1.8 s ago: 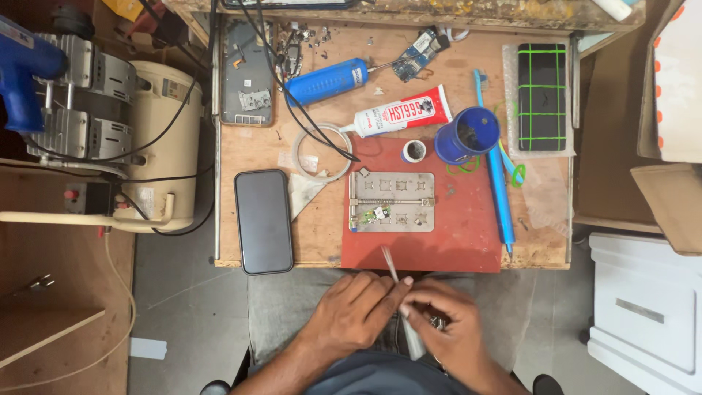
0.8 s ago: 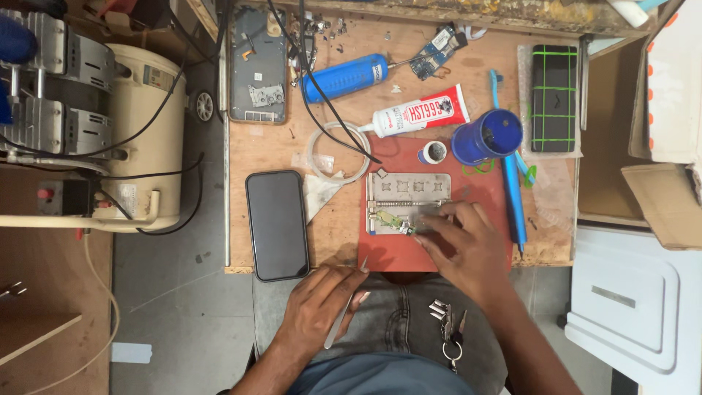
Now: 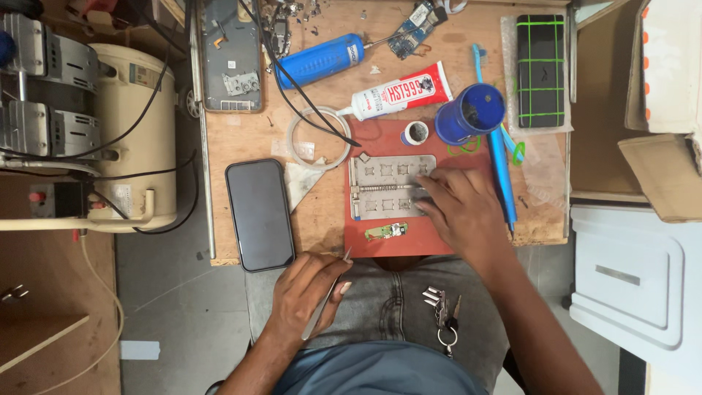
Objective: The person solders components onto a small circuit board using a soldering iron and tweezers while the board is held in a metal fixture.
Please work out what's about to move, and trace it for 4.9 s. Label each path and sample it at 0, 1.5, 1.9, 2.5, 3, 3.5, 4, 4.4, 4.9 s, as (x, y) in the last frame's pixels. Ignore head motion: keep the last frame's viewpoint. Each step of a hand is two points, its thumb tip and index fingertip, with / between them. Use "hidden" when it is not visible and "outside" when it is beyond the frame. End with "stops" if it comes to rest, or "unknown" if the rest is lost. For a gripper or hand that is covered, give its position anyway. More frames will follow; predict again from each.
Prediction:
metal tweezers: (324, 298) (309, 305) (300, 302) (303, 296) (330, 294) (319, 278) (333, 279) (337, 281) (338, 282)
small green circuit board: (386, 232) (386, 232) (386, 232) (386, 232) (386, 232) (359, 230) (365, 227) stops
metal circuit board fixture: (394, 187) (421, 178) stops
green soldering iron: hidden hidden hidden hidden (457, 275) (394, 247) (419, 270) (431, 280) (425, 278)
left hand: (346, 278)/(345, 263) (330, 280)/(330, 266) (323, 275)/(321, 259) (331, 271)/(322, 260) (347, 270)/(343, 247) (333, 261)/(329, 238) (353, 264)/(346, 244) (360, 267)/(352, 251) (359, 267)/(352, 252)
right hand: (421, 208)/(421, 181) (397, 177)/(389, 151) outside (571, 189)/(572, 176) (448, 274)/(450, 264) (380, 263)/(383, 252) (412, 292)/(401, 270) (419, 279)/(422, 264) (415, 272)/(418, 261)

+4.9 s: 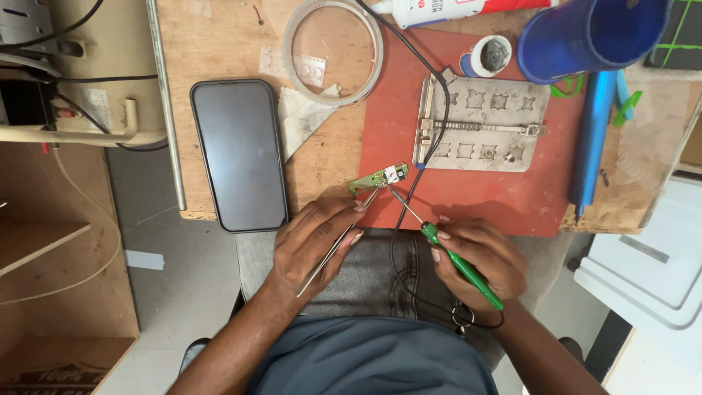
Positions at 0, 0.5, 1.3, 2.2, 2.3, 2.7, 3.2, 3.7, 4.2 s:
metal tweezers: (335, 246) (339, 248) (349, 245) (351, 245) (352, 246) (351, 251) (344, 250) (347, 249) (351, 247)
left hand: (364, 229)/(356, 210) (363, 227)/(362, 206) (368, 223)/(367, 204) stops
right hand: (435, 240)/(443, 230) (437, 241)/(446, 231) (434, 241)/(442, 228) (435, 244)/(442, 232) (448, 243)/(455, 233) (437, 248)/(458, 242) (435, 241)/(453, 238) stops

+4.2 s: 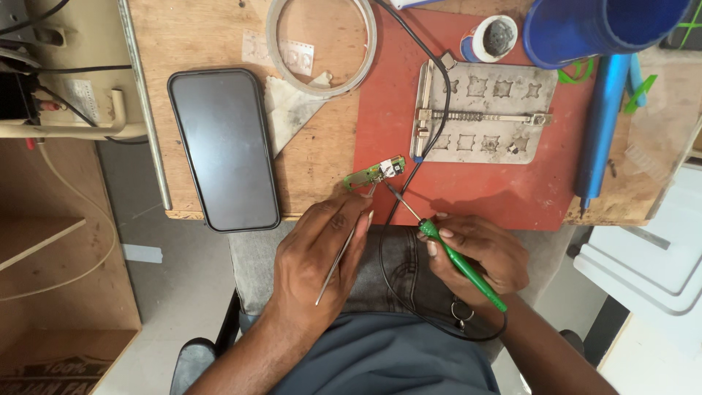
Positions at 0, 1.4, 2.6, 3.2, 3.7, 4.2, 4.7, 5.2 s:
metal tweezers: (344, 246) (347, 249) (348, 250) (350, 250) (349, 251) (349, 251) (311, 243) (329, 239)
green soldering iron: (445, 245) (444, 243) (449, 245) (447, 245) (448, 244) (450, 248) (450, 256) (478, 237)
left hand: (365, 219)/(364, 197) (367, 220)/(366, 198) (368, 221)/(366, 201) (369, 221)/(367, 201) (370, 220)/(368, 200) (367, 220)/(366, 201) (339, 209)/(338, 189) (355, 215)/(356, 172)
right hand: (431, 233)/(451, 232) (430, 231)/(448, 230) (433, 231)/(443, 233) (433, 233)/(448, 233) (433, 233)/(444, 231) (435, 236)/(445, 234) (436, 243)/(451, 237) (452, 244)/(454, 228)

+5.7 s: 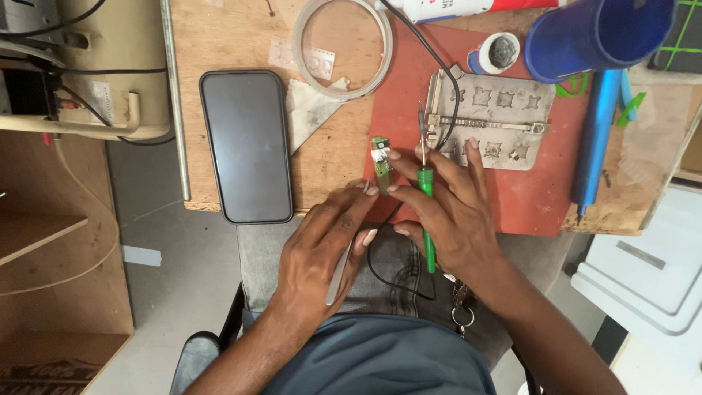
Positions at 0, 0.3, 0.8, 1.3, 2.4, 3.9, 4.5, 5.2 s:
metal tweezers: (347, 248) (328, 229) (338, 204) (334, 202) (337, 209) stops
green soldering iron: (427, 193) (499, 216) (495, 210) (487, 207) (486, 207) (492, 208) (480, 210) (489, 208)
left hand: (371, 230)/(373, 188) (358, 211)/(353, 182) (368, 190)/(373, 175) (360, 188)/(371, 173) (368, 191)/(375, 176) stops
right hand: (392, 225)/(399, 188) (523, 269)/(482, 204) (484, 199)/(492, 196) (477, 197)/(483, 197) (477, 198)/(481, 198) (482, 197)/(486, 197) (470, 205)/(476, 201) (479, 199)/(482, 195)

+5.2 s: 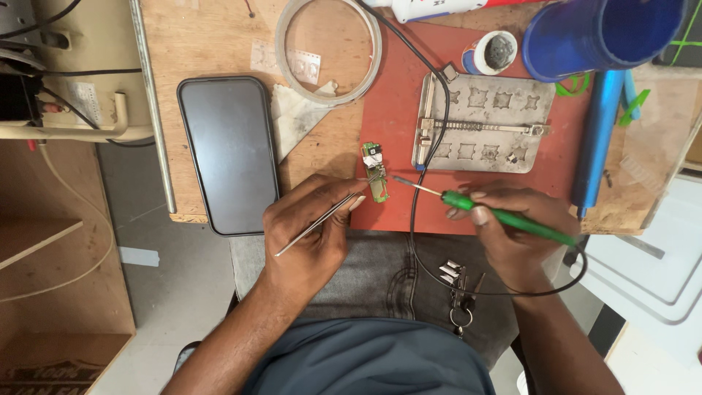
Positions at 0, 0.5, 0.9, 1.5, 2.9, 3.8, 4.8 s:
metal tweezers: (325, 217) (273, 209) (377, 171) (290, 162) (301, 175) stops
green soldering iron: (484, 210) (514, 207) (533, 201) (490, 225) (445, 237) (431, 245) (439, 241)
left hand: (357, 198)/(363, 181) (323, 170)/(330, 167) (376, 162)/(389, 116) (316, 167)/(332, 156) (322, 173)/(325, 163) stops
right hand: (474, 199)/(476, 196) (519, 210)/(520, 200) (544, 206)/(540, 197) (487, 220)/(502, 215) (423, 232)/(446, 222) (411, 223)/(434, 229) (418, 224)/(438, 226)

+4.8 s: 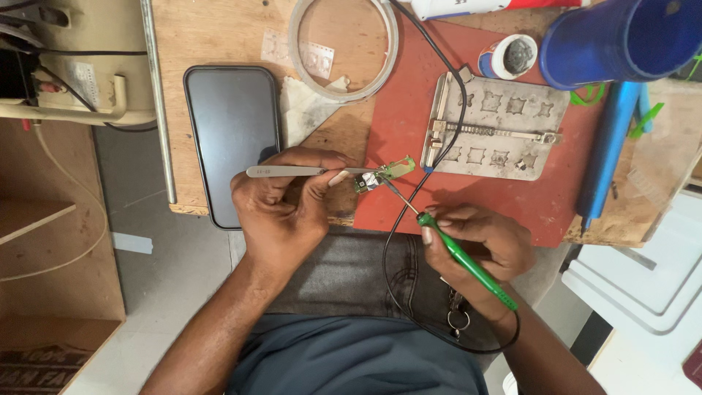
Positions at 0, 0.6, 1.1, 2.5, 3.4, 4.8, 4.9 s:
green soldering iron: (449, 242) (436, 244) (442, 249) (460, 234) stops

